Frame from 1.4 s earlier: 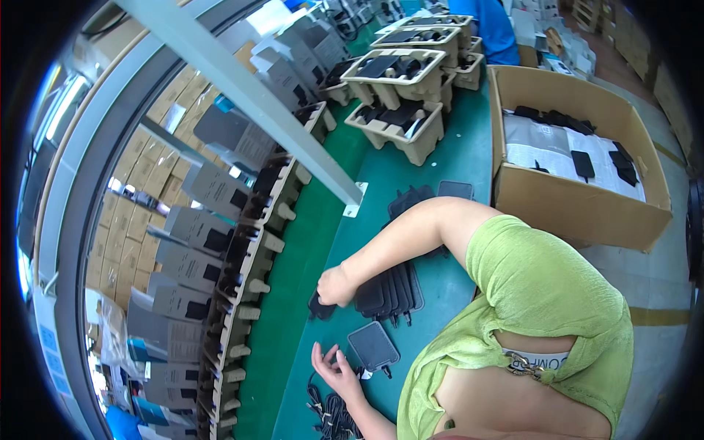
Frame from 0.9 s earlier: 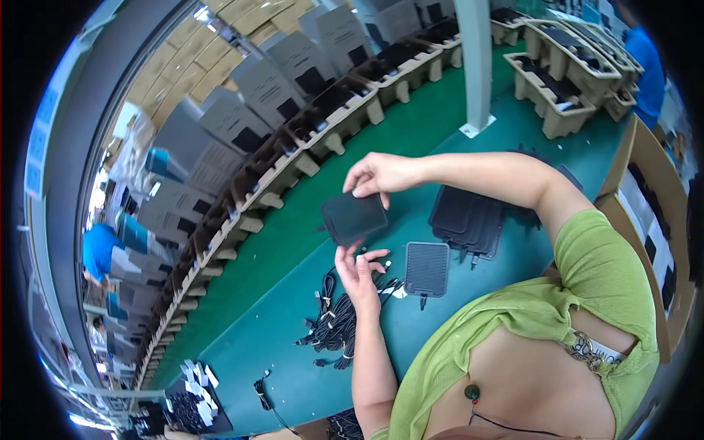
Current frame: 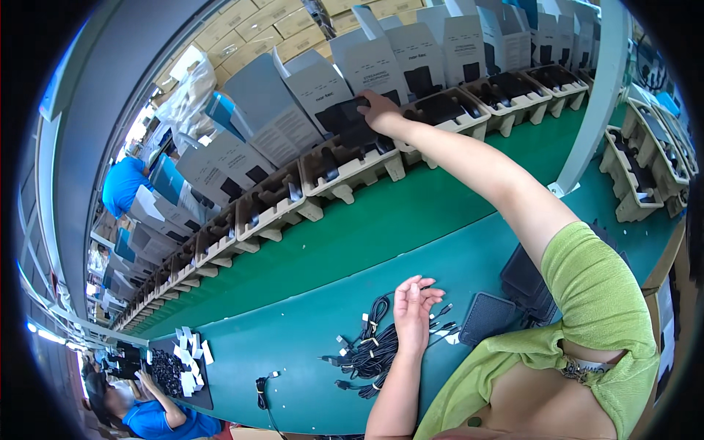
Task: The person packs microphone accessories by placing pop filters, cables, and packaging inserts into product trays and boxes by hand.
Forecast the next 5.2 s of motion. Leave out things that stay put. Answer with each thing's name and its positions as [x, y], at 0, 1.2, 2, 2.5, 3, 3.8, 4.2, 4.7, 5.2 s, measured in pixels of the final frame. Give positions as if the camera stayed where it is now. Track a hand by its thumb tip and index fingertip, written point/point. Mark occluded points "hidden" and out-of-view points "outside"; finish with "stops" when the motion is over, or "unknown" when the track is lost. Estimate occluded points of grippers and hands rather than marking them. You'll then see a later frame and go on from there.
black square pop filter: [343, 115] [369, 132] stops
coiled black USB cable: [378, 313] [380, 320] [398, 273] [419, 271] [332, 128] hidden hidden hidden hidden
left hand: [412, 286]/[419, 276] [443, 275]/[454, 268] [406, 275]/[402, 268] [424, 280]/[420, 270] [415, 282]/[388, 270] [405, 289]/[375, 275] [409, 291]/[384, 275] [408, 290]/[394, 275] [401, 294]/[402, 286]
right hand: [359, 108]/[359, 98] [385, 330]/[369, 316] [408, 294]/[377, 278] [419, 289]/[413, 270] [326, 139]/[333, 130] [322, 159]/[327, 158] [332, 146]/[334, 142] stops

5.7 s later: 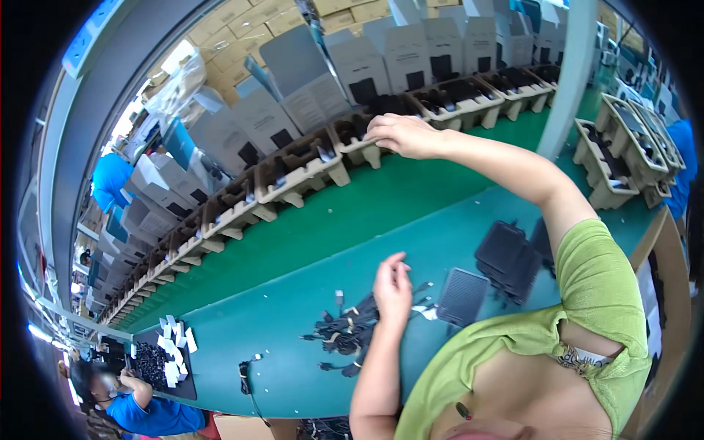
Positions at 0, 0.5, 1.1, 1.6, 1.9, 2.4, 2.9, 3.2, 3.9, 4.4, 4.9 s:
black square pop filter: [462, 296] [462, 296] [462, 296] [436, 280] [419, 270] [323, 167] [317, 144] [328, 136] stops
coiled black USB cable: hidden hidden hidden hidden hidden hidden [356, 313] [356, 313] [330, 244] [350, 238] [365, 267]
left hand: [401, 266]/[402, 257] [600, 410]/[636, 370] outside outside [450, 349]/[422, 305] [384, 271]/[370, 260] [400, 265]/[391, 256] [402, 265]/[395, 256] [327, 278]/[284, 272] [348, 260]/[350, 239] [357, 265]/[367, 263]
right hand: [380, 145]/[371, 140] [509, 211]/[499, 204] [445, 286]/[429, 254] [451, 257]/[434, 259] [424, 258]/[423, 245] [336, 167]/[345, 165] [323, 144]/[335, 131] [313, 272]/[313, 262] [324, 245]/[327, 250] [331, 232]/[331, 234] [363, 277]/[351, 267]

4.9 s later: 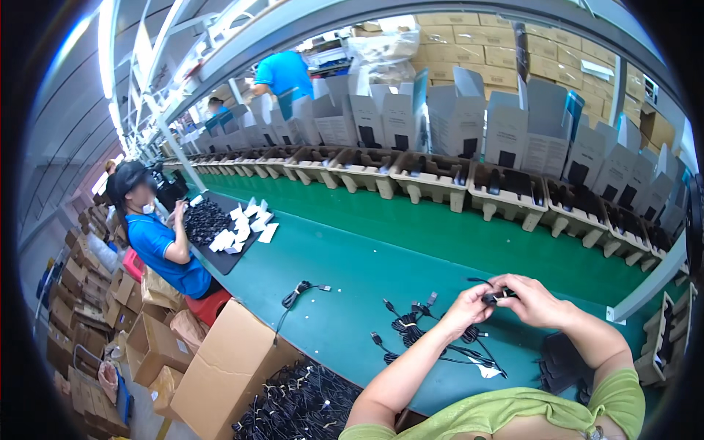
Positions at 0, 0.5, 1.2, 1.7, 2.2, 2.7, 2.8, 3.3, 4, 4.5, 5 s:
black square pop filter: [558, 349] [558, 349] [558, 349] [558, 349] [558, 349] [558, 349] [558, 349] [541, 341] [443, 262] [456, 160] [444, 148]
coiled black USB cable: [497, 296] [505, 155] hidden hidden hidden hidden hidden hidden hidden hidden hidden
left hand: [491, 291]/[497, 295] [494, 311]/[494, 297] [491, 311]/[492, 300] [487, 310]/[490, 301] unknown
right hand: [500, 301]/[498, 287] [505, 162]/[511, 157] [484, 170]/[486, 166] [483, 168]/[486, 168] [479, 180]/[481, 179] [493, 184]/[493, 179] [516, 224]/[514, 214] [539, 347]/[536, 319] [442, 263]/[452, 245] [465, 148]/[470, 145] [446, 137]/[447, 132]

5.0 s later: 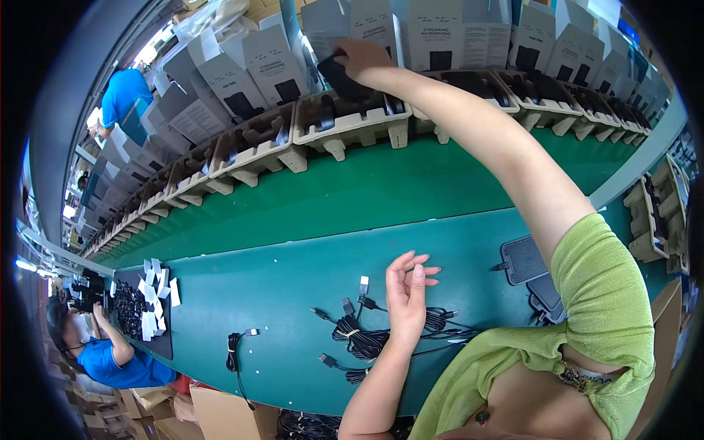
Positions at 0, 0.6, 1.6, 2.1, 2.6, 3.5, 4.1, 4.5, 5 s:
black square pop filter: [343, 77] [345, 109] [372, 98] stops
coiled black USB cable: [435, 319] [435, 319] [435, 319] [385, 228] [366, 282] hidden hidden hidden hidden
left hand: [419, 268]/[415, 252] [416, 268]/[414, 257] [485, 333]/[485, 318] [379, 286]/[349, 259] [376, 269]/[387, 269] [390, 277]/[376, 260] [387, 281]/[378, 265] [386, 284]/[383, 270] [377, 285]/[375, 270]
right hand: [340, 62]/[339, 56] [340, 106]/[348, 87] [395, 307]/[398, 279] [387, 215]/[370, 203] [388, 284]/[370, 263] [322, 101]/[323, 97] [316, 115]/[323, 107] [323, 115]/[330, 102] [490, 273]/[475, 227]

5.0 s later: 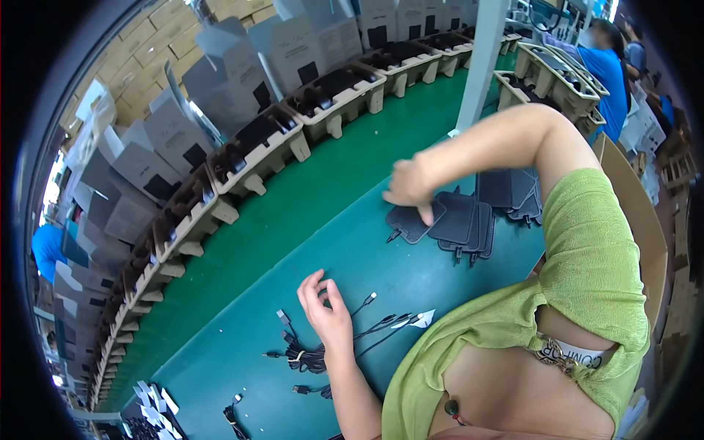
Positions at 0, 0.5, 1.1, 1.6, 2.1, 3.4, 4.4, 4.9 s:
black square pop filter: [416, 218] [346, 274] [201, 195] [192, 197] [208, 179] stops
coiled black USB cable: [299, 356] [299, 356] [299, 356] [299, 356] [279, 375] [214, 334] [160, 203] hidden
left hand: [331, 284]/[322, 272] [332, 294]/[322, 263] [293, 297]/[267, 290] [335, 290]/[310, 276] [351, 322]/[342, 315] [237, 312]/[241, 300] [279, 297]/[277, 289] [282, 297]/[282, 289]
right hand: [424, 221]/[389, 194] [339, 261]/[348, 263] [199, 176]/[198, 169] [187, 185]/[190, 176] [314, 371]/[311, 339] [242, 299]/[221, 304] [172, 200]/[172, 196] [178, 215]/[179, 210]

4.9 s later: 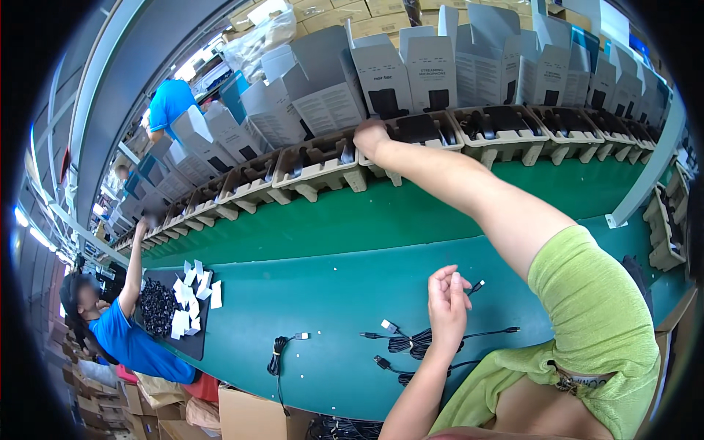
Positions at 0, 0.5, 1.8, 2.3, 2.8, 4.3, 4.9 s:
black square pop filter: [591, 289] [591, 289] [591, 289] [591, 289] [575, 304] [377, 169] [331, 130]
left hand: [456, 275]/[456, 268] [457, 279]/[457, 269] [439, 287]/[438, 280] [421, 279]/[422, 273] [418, 279]/[414, 266] [421, 272]/[417, 265] [433, 276]/[428, 273]
right hand: [365, 141]/[367, 138] [362, 141]/[366, 145] [359, 153]/[361, 148] [486, 239]/[475, 213] [547, 317]/[539, 269] [389, 165]/[396, 167] [336, 116]/[350, 111]

